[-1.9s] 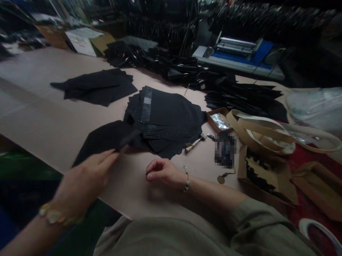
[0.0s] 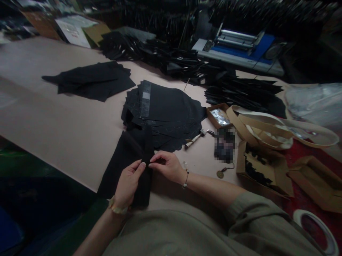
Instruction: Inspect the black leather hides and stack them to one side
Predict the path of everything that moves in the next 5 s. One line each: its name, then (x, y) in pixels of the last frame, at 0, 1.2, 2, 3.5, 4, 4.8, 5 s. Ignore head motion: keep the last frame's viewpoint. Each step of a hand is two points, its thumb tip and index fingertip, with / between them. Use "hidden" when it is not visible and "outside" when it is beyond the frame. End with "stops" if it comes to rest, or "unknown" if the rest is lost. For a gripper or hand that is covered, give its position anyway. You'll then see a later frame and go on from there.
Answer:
left hand: (147, 162)/(147, 159) (144, 162)/(146, 159) (146, 170)/(150, 167) (144, 163)/(146, 161) (145, 162)/(148, 161) stops
right hand: (149, 165)/(150, 162) (149, 165)/(150, 163) (150, 172)/(154, 164) (148, 167)/(150, 164) (147, 168)/(150, 165) (148, 165)/(149, 163) (148, 165)/(149, 163)

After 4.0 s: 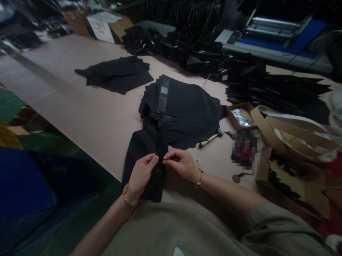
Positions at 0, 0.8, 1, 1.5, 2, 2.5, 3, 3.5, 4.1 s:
black leather panel: (144, 155) (145, 154) (146, 152) (149, 150) (150, 150) (145, 150) (145, 151) (148, 152) (152, 149)
left hand: (160, 155)/(162, 155) (161, 155)/(162, 154) (161, 155)/(162, 154) (161, 164)/(162, 159) (158, 170)/(166, 164) (156, 170)/(162, 168) stops
right hand: (162, 162)/(164, 159) (163, 159)/(164, 157) (163, 159)/(164, 157) (163, 161)/(167, 155) (169, 165)/(166, 166) (170, 168)/(166, 167) (170, 170)/(165, 169) (169, 171)/(165, 170) (170, 174)/(164, 172)

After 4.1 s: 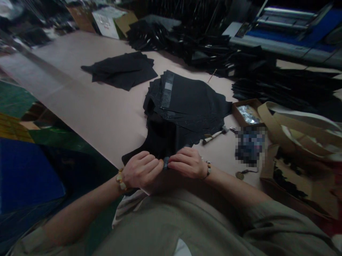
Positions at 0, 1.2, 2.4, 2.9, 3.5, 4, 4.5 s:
black leather panel: (156, 142) (160, 151) (157, 148) (144, 118) (119, 62) stops
left hand: (160, 167)/(165, 165) (161, 171)/(164, 172) (160, 173)/(162, 174) unknown
right hand: (173, 168)/(167, 166) (168, 171)/(170, 171) (166, 175)/(168, 171) (180, 157)/(177, 141) (273, 166)/(275, 164) (273, 166)/(274, 166) (274, 166)/(275, 167)

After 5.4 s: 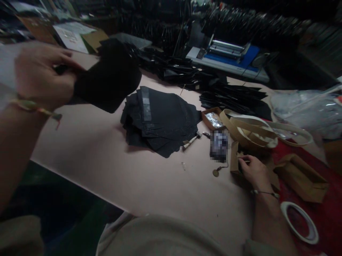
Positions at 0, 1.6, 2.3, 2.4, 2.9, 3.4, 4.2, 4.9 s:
black leather panel: (110, 77) (86, 145) (128, 167) (128, 166) (130, 166) (130, 165) (129, 163) (131, 161)
left hand: (79, 69)/(78, 65) (112, 170)/(113, 165) (142, 179)/(143, 174) (141, 178)/(143, 175) (144, 171)/(137, 155) (145, 168)/(144, 161) (146, 167)/(145, 162) (146, 167)/(146, 164)
right hand: (240, 159)/(240, 160) (146, 174)/(144, 170) (147, 177)/(149, 169) (148, 177)/(149, 169) (149, 170)/(147, 165) (148, 167)/(148, 166) stops

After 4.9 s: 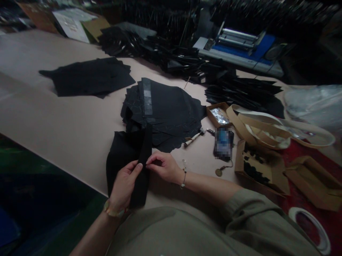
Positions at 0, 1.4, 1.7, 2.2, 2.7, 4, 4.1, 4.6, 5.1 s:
black leather panel: (128, 156) (123, 160) (124, 160) (125, 158) (125, 156) (124, 158) (124, 158) (124, 156) (103, 85)
left hand: (144, 163)/(145, 160) (142, 161)/(146, 158) (143, 161)/(146, 158) (144, 161)/(146, 158) (143, 169)/(147, 165) (140, 174)/(147, 169) (140, 175)/(147, 170) (140, 172)/(144, 171) (95, 83)/(88, 80)
right hand: (146, 166)/(146, 165) (147, 163)/(147, 162) (146, 163)/(147, 160) (146, 163)/(147, 161) (148, 166)/(146, 153) (153, 170)/(150, 172) (153, 170)/(149, 172) (150, 170)/(148, 168) (181, 150)/(177, 145)

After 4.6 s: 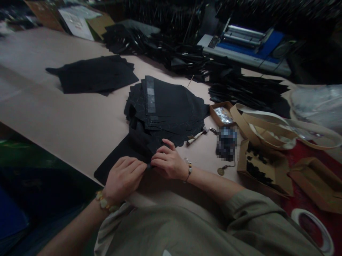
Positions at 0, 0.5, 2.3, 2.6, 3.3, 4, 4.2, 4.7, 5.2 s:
black leather panel: (128, 152) (109, 84) (116, 82) stops
black leather panel: (174, 100) (174, 100) (104, 133) (113, 137) (135, 144) stops
left hand: (143, 169)/(147, 168) (100, 80)/(93, 78) (87, 137)/(83, 135) unknown
right hand: (153, 167)/(151, 165) (184, 148)/(180, 143) (144, 164)/(141, 159) (149, 162)/(147, 157) (152, 165)/(153, 159) (149, 167)/(152, 161) (149, 165)/(151, 158) (150, 156)/(151, 154) (150, 159)/(152, 156)

